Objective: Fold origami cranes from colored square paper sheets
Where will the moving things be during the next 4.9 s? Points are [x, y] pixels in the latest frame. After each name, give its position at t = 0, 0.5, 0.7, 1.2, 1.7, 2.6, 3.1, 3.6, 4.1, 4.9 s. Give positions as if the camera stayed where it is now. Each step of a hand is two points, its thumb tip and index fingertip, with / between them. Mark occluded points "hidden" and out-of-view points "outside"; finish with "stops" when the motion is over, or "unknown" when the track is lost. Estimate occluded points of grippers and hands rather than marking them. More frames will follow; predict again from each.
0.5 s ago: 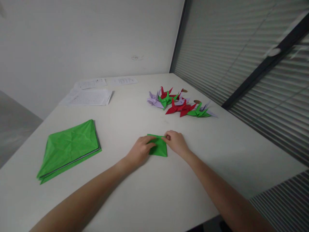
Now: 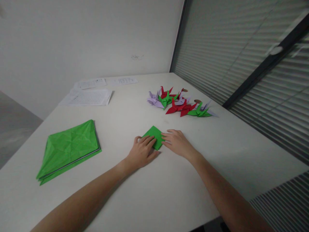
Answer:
folded green origami paper: [153, 138] [159, 139] [159, 138] [159, 139] [157, 138] [160, 140] [160, 141] [157, 144] [151, 140] [152, 141]
left hand: [160, 153]/[158, 142] [159, 157]/[159, 149] [158, 157]/[159, 147] [159, 155]/[157, 152] [156, 151]/[158, 144] [150, 137]/[149, 135] [147, 137]/[148, 133] [158, 151]/[159, 140] [158, 151]/[153, 147] [153, 146]/[152, 149]
right hand: [163, 143]/[160, 140] [167, 141]/[162, 135] [168, 135]/[166, 129] [172, 131]/[167, 127] [161, 145]/[159, 147] [163, 134]/[164, 135] [163, 135]/[164, 137] [162, 141]/[156, 139] [166, 143]/[158, 144] [161, 147]/[157, 144]

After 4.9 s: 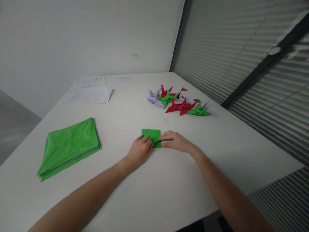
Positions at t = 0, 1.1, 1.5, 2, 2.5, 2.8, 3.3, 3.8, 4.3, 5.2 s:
folded green origami paper: [152, 139] [160, 139] stops
left hand: [153, 144]/[152, 146] [160, 159]/[161, 153] [156, 158]/[159, 158] [154, 157]/[159, 158] [155, 153]/[159, 158] [155, 154]/[163, 152] [154, 151]/[162, 150] [157, 153]/[161, 156] [154, 152]/[161, 155] [155, 153]/[164, 151]
right hand: [161, 145]/[157, 142] [165, 134]/[164, 136] stops

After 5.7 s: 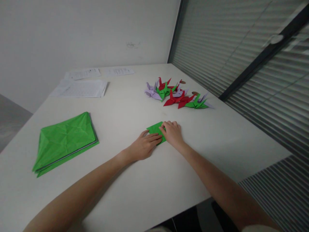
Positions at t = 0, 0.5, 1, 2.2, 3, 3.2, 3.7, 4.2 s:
left hand: [152, 146]/[163, 141] [153, 146]/[163, 142] [152, 145]/[162, 141] [159, 149]/[159, 142] [161, 151]/[159, 142] [160, 151]/[158, 143] [159, 151]/[156, 142] [156, 144]/[153, 139]
right hand: [160, 127]/[163, 128] [160, 126]/[164, 125] [162, 130]/[167, 124] [162, 131]/[157, 130] [162, 129]/[163, 126] [161, 129]/[162, 126] [162, 130]/[162, 128] [161, 131]/[152, 131]

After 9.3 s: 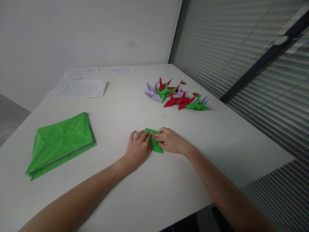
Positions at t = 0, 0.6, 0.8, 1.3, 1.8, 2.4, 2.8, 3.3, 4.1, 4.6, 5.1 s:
left hand: [150, 142]/[152, 135] [150, 142]/[152, 136] [150, 142]/[152, 136] [150, 143]/[153, 138] [150, 143]/[153, 139] [150, 143]/[152, 140] [151, 144]/[152, 141] [154, 146]/[153, 139] [151, 143]/[152, 138] [153, 147]/[152, 144] [151, 148]/[154, 145]

